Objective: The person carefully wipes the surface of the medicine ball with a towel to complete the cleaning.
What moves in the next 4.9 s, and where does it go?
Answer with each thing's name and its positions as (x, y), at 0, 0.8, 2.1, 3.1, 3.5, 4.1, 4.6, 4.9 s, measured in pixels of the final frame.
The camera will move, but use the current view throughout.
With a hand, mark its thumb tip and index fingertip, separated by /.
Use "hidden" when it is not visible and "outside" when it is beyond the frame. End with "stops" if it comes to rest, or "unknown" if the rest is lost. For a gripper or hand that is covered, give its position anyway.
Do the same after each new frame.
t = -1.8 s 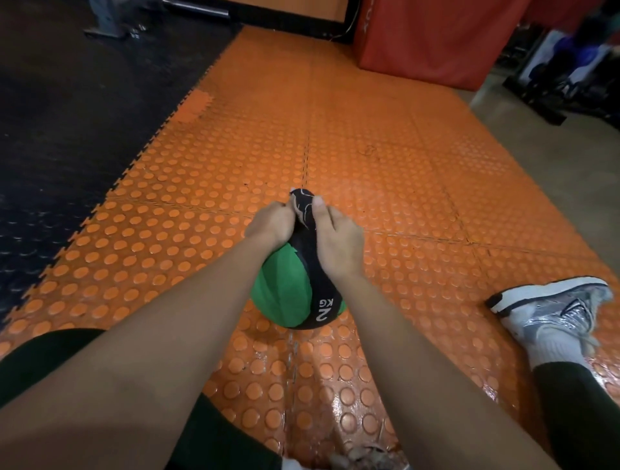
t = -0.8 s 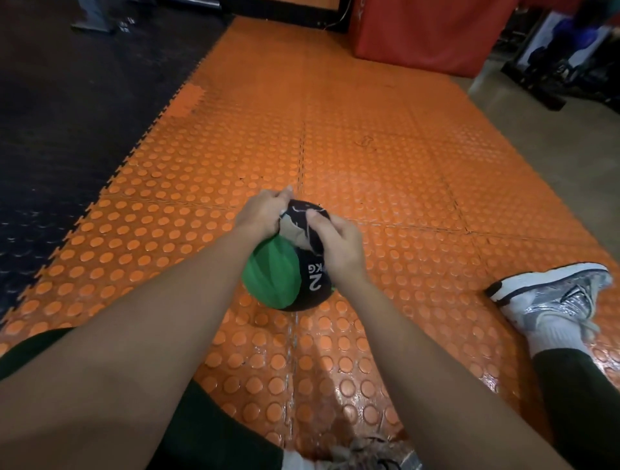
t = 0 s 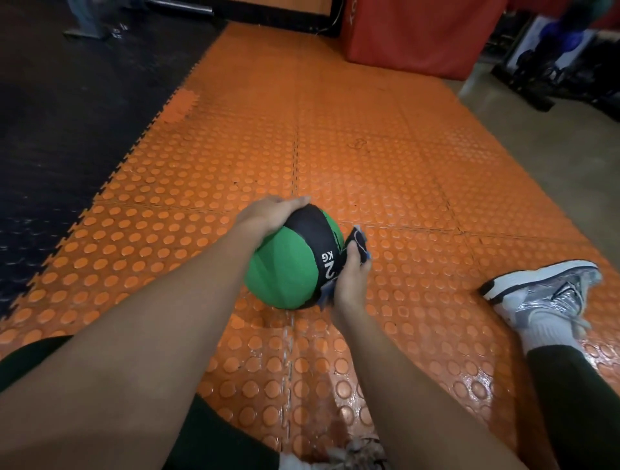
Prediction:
green and black medicine ball: (295, 257) (324, 266) (339, 266) (335, 261) (328, 261) (306, 258) stops
black, grey and blue patterned towel: (351, 254) (368, 221) (343, 227) (353, 221) (360, 215) (356, 234) (345, 233) (361, 230)
left hand: (320, 193)/(298, 207) (303, 210)/(305, 204) (318, 211)/(325, 209) (304, 211)/(313, 206) (290, 215)/(304, 213) (297, 203)/(287, 202) (287, 206)/(284, 206) (284, 205)/(283, 205)
right hand: (346, 242)/(349, 244) (365, 220)/(362, 228) (353, 222)/(348, 230) (345, 220)/(349, 217) (355, 195)/(352, 209) (353, 221)/(351, 238) (336, 236)/(337, 229) (362, 224)/(355, 225)

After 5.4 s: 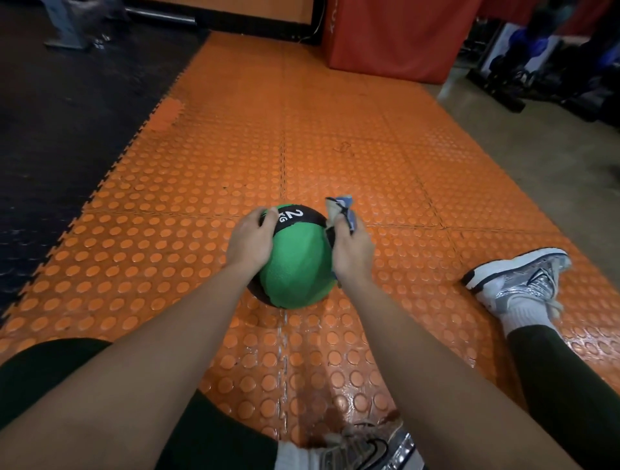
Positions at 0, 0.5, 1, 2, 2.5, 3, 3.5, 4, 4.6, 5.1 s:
green and black medicine ball: (292, 257) (295, 262) (295, 257) (290, 256) (295, 247) (308, 215) (303, 188) (303, 173) (306, 174) (303, 178)
black, grey and blue patterned towel: (340, 214) (323, 212) (321, 201) (308, 206) (319, 199) (337, 171) (325, 156) (328, 151) (330, 148) (323, 148)
left hand: (273, 206)/(268, 206) (303, 221)/(294, 197) (299, 209)/(293, 194) (288, 212)/(287, 195) (300, 200)/(298, 190) (304, 144)/(304, 162) (301, 141)/(296, 151) (297, 136)/(297, 147) (303, 137)/(301, 150) (294, 136)/(293, 149)
right hand: (339, 214)/(335, 216) (323, 221)/(335, 211) (327, 219)/(333, 207) (314, 223)/(319, 194) (321, 211)/(326, 194) (341, 163)/(341, 175) (329, 153)/(328, 158) (332, 148)/(332, 157) (334, 151)/(335, 156) (328, 153)/(327, 154)

